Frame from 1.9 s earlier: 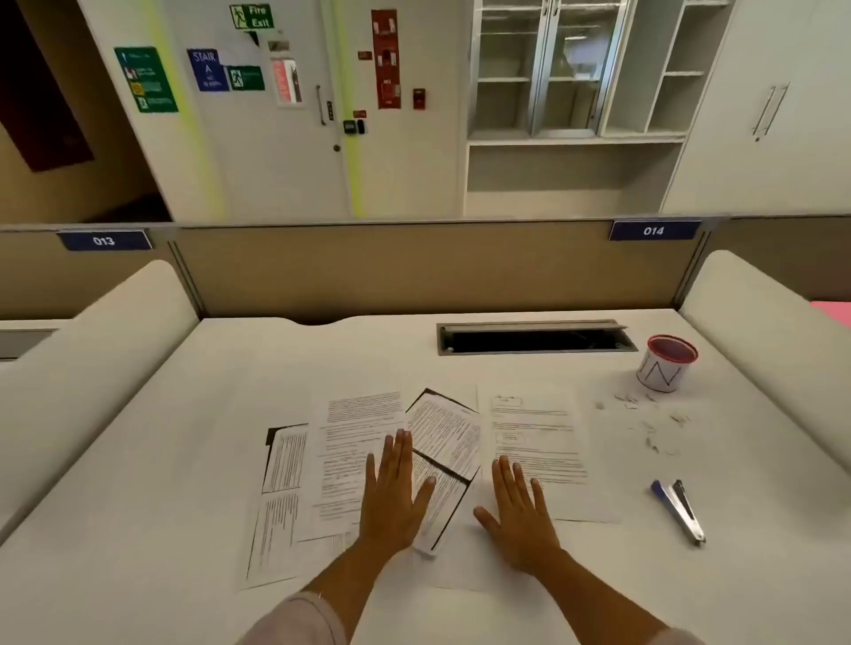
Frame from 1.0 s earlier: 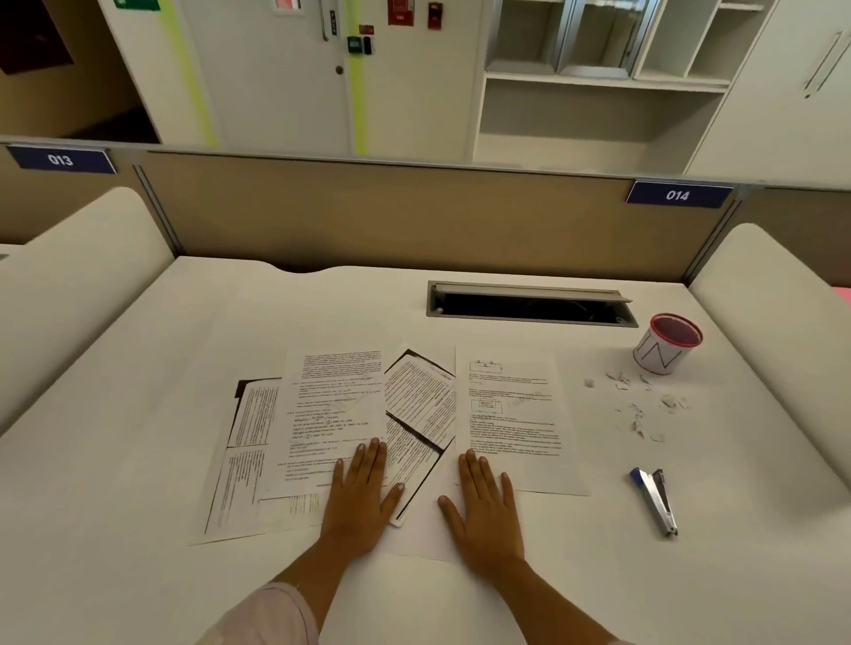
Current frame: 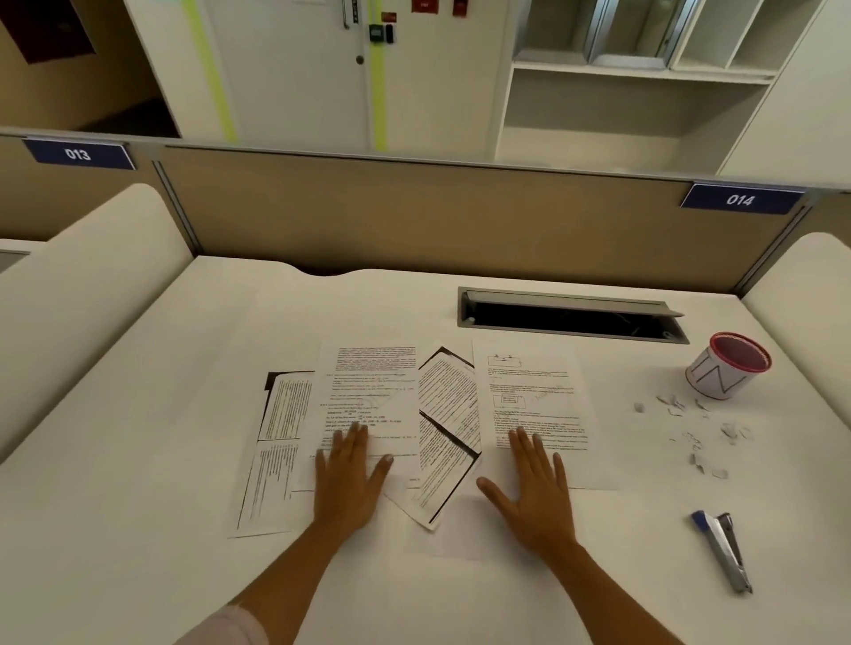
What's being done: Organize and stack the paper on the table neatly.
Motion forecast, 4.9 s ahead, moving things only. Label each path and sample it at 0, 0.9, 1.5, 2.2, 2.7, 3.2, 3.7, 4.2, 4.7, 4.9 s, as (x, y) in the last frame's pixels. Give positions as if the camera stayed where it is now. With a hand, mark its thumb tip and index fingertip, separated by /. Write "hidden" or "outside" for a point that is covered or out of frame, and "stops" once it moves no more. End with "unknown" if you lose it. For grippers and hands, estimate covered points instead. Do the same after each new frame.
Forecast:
printed sheet with circuit diagrams: (537, 412) (510, 420) (448, 415) (425, 422) (431, 425) (429, 429) (427, 428) (360, 464) stops
mostly blank printed sheet: (468, 529) (468, 529) (468, 529) (468, 529) (468, 529) (468, 529) (468, 529) (468, 529) (468, 529) (487, 462)
left hand: (388, 454)/(358, 421) (345, 447)/(308, 418) (353, 436)/(349, 416) (373, 434)/(367, 412) (396, 439)/(365, 403) (402, 451)/(356, 396) (384, 410)/(369, 423) (297, 465)/(288, 471) (328, 495)/(252, 481) (334, 494)/(257, 473)
right hand: (485, 477)/(518, 429) (497, 483)/(501, 446) (424, 468)/(417, 436) (411, 482)/(422, 442) (433, 502)/(458, 458) (434, 501)/(458, 456) (438, 499)/(461, 455) (443, 502)/(465, 458) (449, 499)/(469, 458) (485, 481)/(522, 461)

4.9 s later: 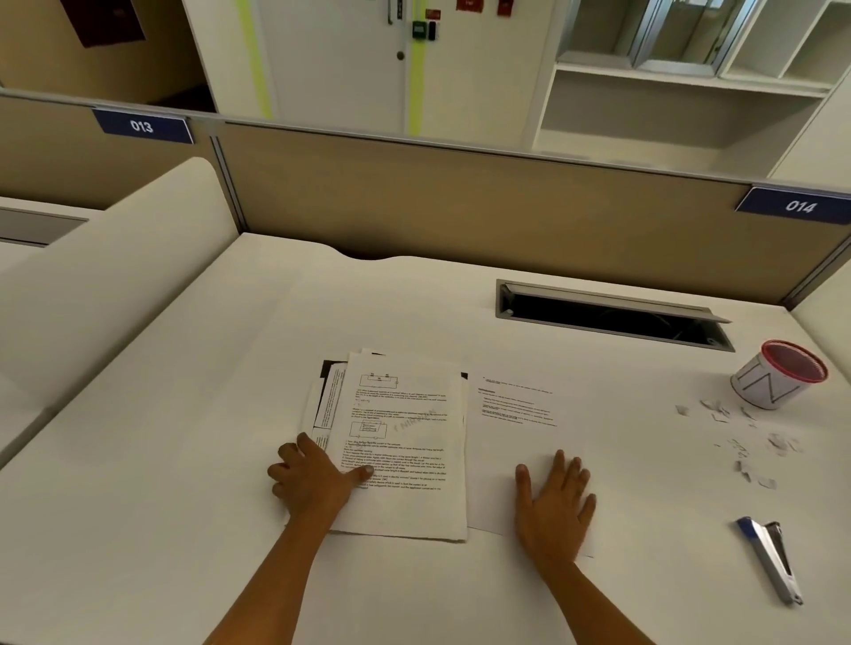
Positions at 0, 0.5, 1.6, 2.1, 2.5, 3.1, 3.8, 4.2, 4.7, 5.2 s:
printed sheet with circuit diagrams: (400, 444) (443, 430) (470, 426) (474, 425) (473, 422) (476, 415) (490, 346) (490, 382) stops
printed sheet with black borders: (327, 399) (384, 377) hidden hidden hidden hidden hidden hidden hidden hidden
mostly blank printed sheet: (523, 452) (530, 411) hidden hidden hidden hidden hidden hidden hidden hidden
left hand: (374, 467)/(300, 440) (420, 455)/(356, 415) (449, 435)/(396, 405) (459, 440)/(414, 412) (457, 431)/(420, 413) (444, 421)/(432, 401) (447, 385)/(437, 371) (455, 376)/(442, 362) (440, 359)/(435, 356) (437, 366)/(438, 351)
right hand: (525, 467)/(563, 452) (486, 466)/(521, 434) (494, 461)/(534, 429) (495, 464)/(530, 431) (496, 463)/(531, 432) (508, 443)/(539, 427) (553, 402)/(543, 395) (558, 395)/(543, 393) (562, 400)/(549, 396) (560, 403)/(541, 398)

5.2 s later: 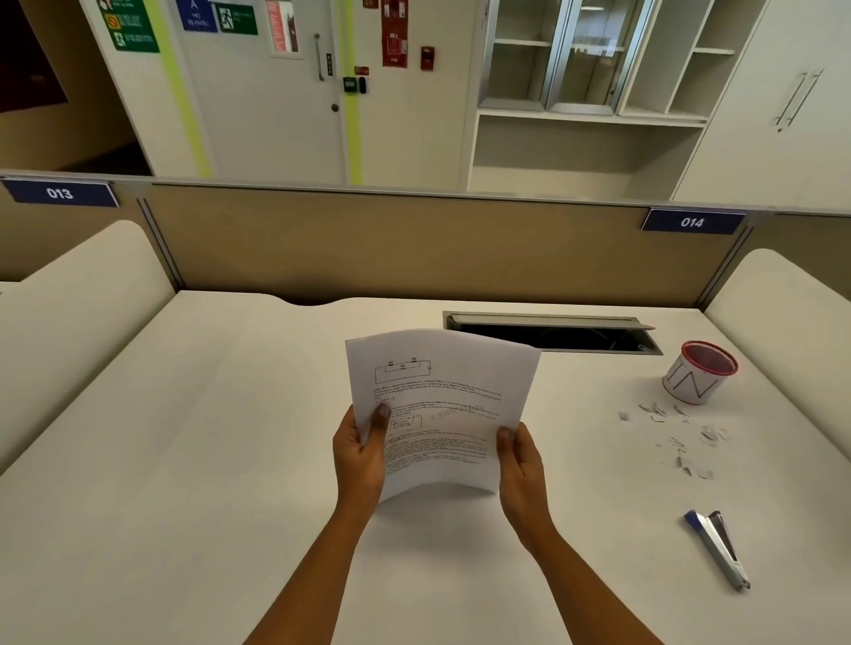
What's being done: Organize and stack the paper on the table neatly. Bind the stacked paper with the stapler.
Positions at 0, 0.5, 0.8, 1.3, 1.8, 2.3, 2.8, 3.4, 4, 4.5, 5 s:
printed sheet with circuit diagrams: (440, 412) (449, 413) (450, 411) (453, 414) (436, 394) (436, 397) (442, 405) (446, 421) (443, 442) (432, 452) (428, 449)
blue and silver stapler: (718, 548) (718, 548) (718, 548) (718, 548) (718, 548) (708, 532) (646, 443) (570, 361) (543, 382) (534, 393) (531, 396)
left hand: (382, 407)/(383, 392) (392, 411)/(389, 394) (396, 415)/(391, 397) (398, 416)/(394, 401) (383, 399)/(378, 388) (382, 401)/(375, 390) (385, 397)/(381, 389) (400, 395)/(402, 386) (410, 400)/(411, 395) (414, 409)/(416, 402) (416, 413)/(416, 406)
right hand: (504, 427)/(486, 424) (506, 435)/(496, 427) (509, 435)/(496, 428) (516, 436)/(502, 432) (636, 492)/(658, 475) (693, 535)/(725, 548) (640, 454)/(639, 446) (542, 373)/(559, 344) (514, 401)/(531, 361) (508, 417)/(516, 378) (514, 419)/(516, 384)

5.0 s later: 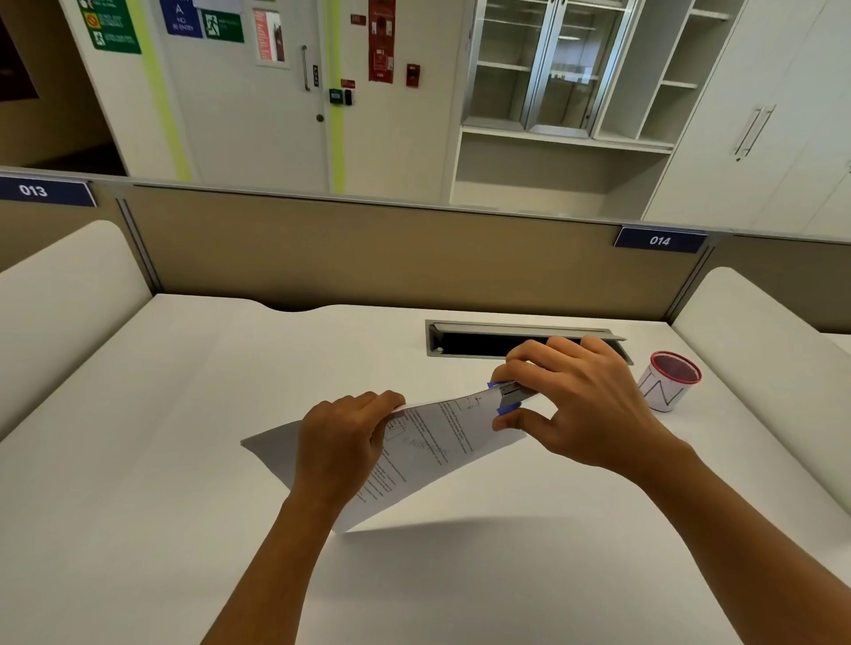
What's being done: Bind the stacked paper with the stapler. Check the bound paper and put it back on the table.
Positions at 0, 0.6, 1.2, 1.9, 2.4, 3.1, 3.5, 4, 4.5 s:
printed sheet with circuit diagrams: (412, 450) (405, 443) (400, 437) (417, 434) (422, 436) (412, 435) (424, 358) (455, 362) (425, 448)
blue and silver stapler: (512, 395) (510, 388) (507, 393) (577, 401) (549, 469) (564, 479) stops
left hand: (401, 414)/(401, 408) (401, 408)/(399, 404) (395, 406)/(397, 401) (389, 402)/(389, 399) (387, 405)/(385, 401) (383, 409)/(386, 395) (392, 412)/(385, 374) (455, 411)/(442, 367) (437, 323)/(428, 300)
right hand: (496, 418)/(497, 386) (499, 403)/(501, 377) (498, 398)/(498, 380) (557, 396)/(576, 392) (533, 465)/(546, 458) (490, 385)/(483, 379) (460, 347)/(464, 331) (473, 324)/(462, 324) (457, 330)/(442, 332)

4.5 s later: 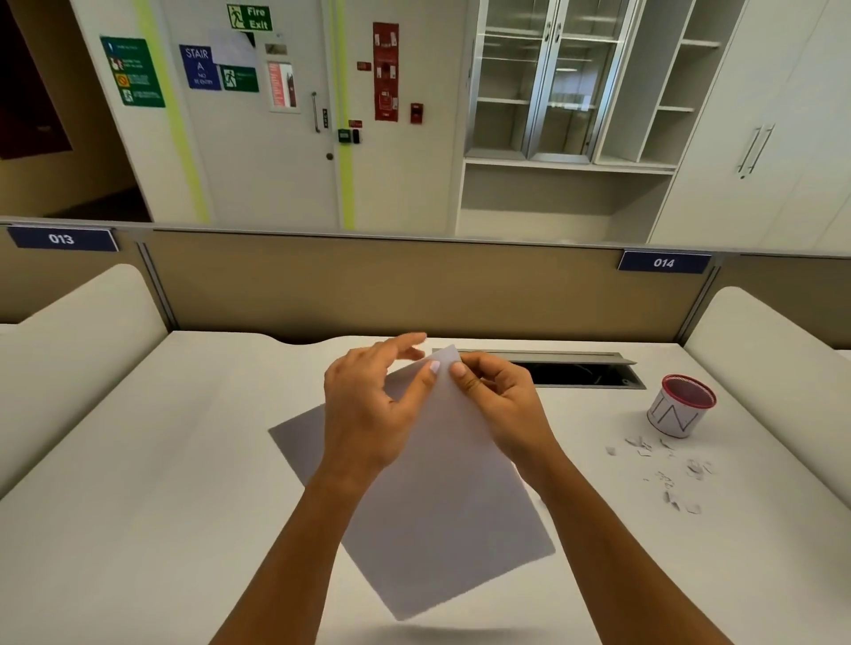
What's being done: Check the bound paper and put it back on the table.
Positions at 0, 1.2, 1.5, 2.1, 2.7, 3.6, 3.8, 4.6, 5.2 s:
printed sheet with circuit diagrams: (425, 485) (439, 467) (439, 460) (440, 464) (404, 444) (350, 369) (397, 379) (396, 426) (383, 435)
left hand: (434, 359)/(425, 335) (439, 349)/(430, 339) (437, 347)/(428, 337) (441, 349)/(433, 339) (396, 311)/(390, 310) (419, 382)/(378, 360) (374, 386)/(378, 370) (341, 396)/(352, 393) (354, 468)/(332, 434)
right hand: (455, 364)/(440, 366) (459, 349)/(444, 352) (458, 344)/(443, 349) (457, 346)/(443, 349) (449, 408)/(446, 393) (442, 450)/(428, 414) (401, 483)/(398, 429) (471, 432)/(467, 430) (435, 460)/(447, 437)

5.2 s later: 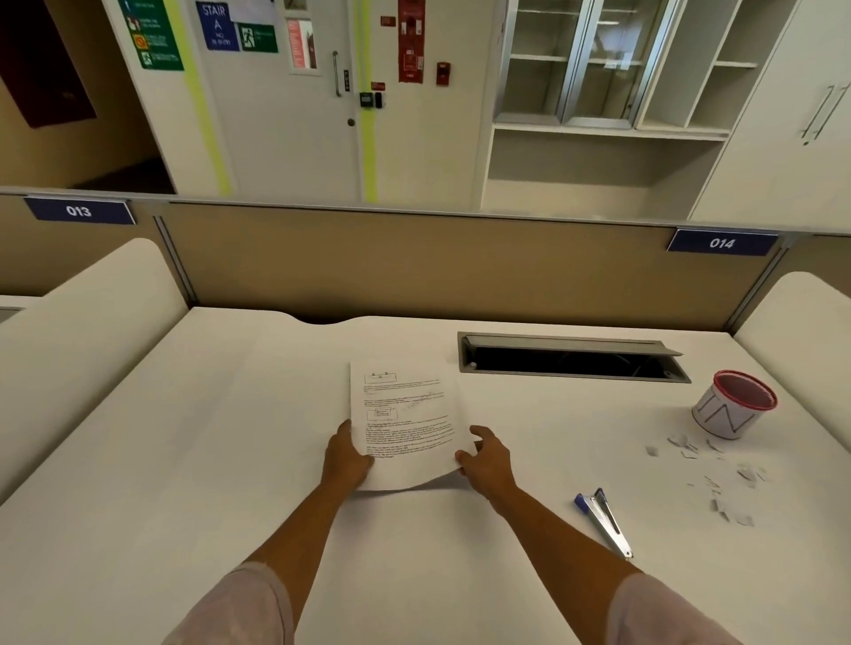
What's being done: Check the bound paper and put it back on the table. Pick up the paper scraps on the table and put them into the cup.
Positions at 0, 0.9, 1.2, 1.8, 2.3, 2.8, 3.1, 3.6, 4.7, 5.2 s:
printed sheet with circuit diagrams: (406, 423) (398, 395) (401, 381) stops
small paper scrap: (721, 513) (721, 513) (721, 513) (721, 513) (721, 513) (721, 513) (721, 513) (721, 513) (719, 506) (761, 422)
left hand: (376, 459)/(354, 422) (403, 457)/(382, 439) (406, 450)/(386, 420) (406, 445)/(384, 413) (418, 473)/(396, 435) (509, 527)/(485, 484) (593, 561)/(561, 512) (597, 541)/(578, 495) (591, 524)/(574, 484) (590, 524)/(574, 485)
right hand: (461, 455)/(474, 430) (430, 464)/(430, 441) (431, 457)/(435, 423) (431, 452)/(437, 417) (454, 469)/(467, 435) (516, 507)/(518, 470) (617, 504)/(621, 471) (733, 541)/(737, 510) (741, 516)/(719, 503) (768, 429)/(760, 418)

